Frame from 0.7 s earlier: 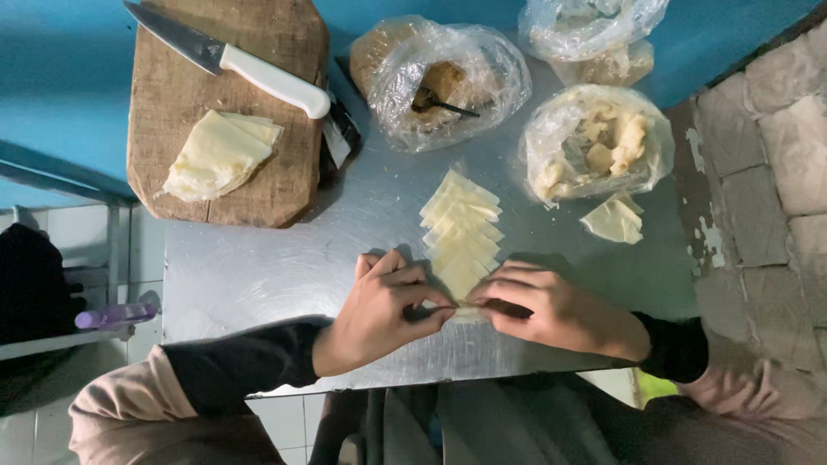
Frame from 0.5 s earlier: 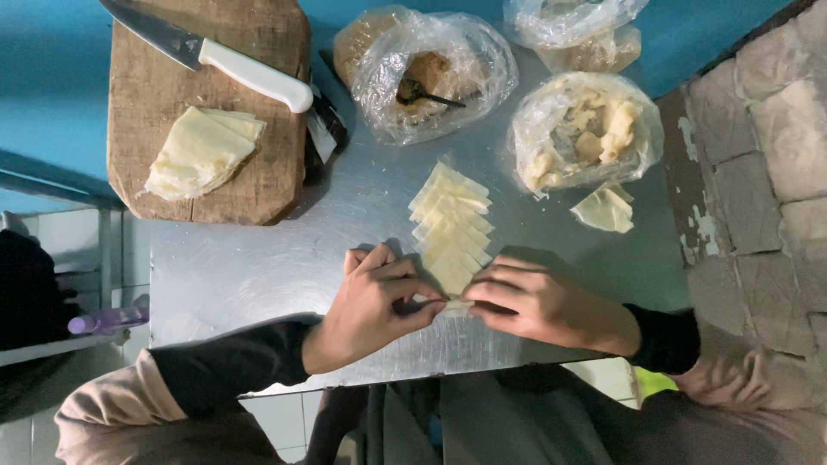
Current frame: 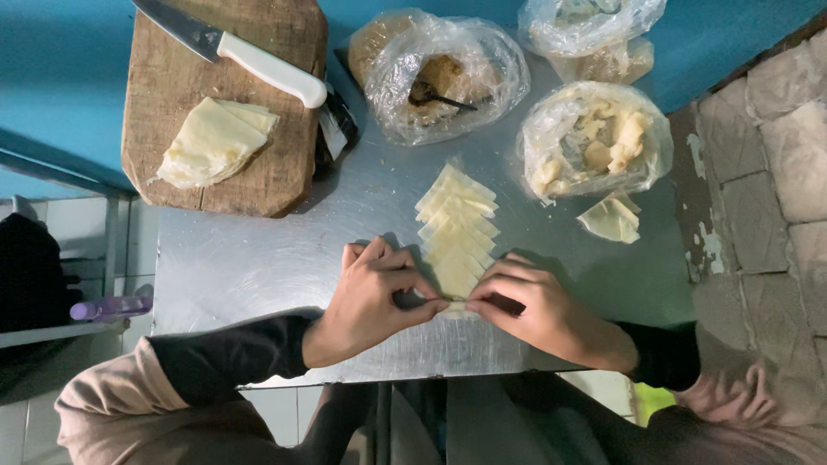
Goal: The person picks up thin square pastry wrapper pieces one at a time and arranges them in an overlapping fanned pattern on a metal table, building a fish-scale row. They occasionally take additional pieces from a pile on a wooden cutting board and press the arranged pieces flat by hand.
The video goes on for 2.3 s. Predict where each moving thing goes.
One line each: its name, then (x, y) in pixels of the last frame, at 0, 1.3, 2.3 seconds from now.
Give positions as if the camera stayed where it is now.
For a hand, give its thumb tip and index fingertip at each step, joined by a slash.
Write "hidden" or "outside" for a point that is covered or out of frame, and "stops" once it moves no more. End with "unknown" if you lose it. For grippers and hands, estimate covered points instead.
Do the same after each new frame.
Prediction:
rolled pale yellow pastry wrapper: (456, 307) (461, 324) (458, 329)
left hand: (441, 311)/(428, 299) (451, 339)/(452, 313) (439, 328)/(442, 307)
right hand: (473, 311)/(475, 300) (480, 339)/(472, 313) (477, 320)/(471, 302)

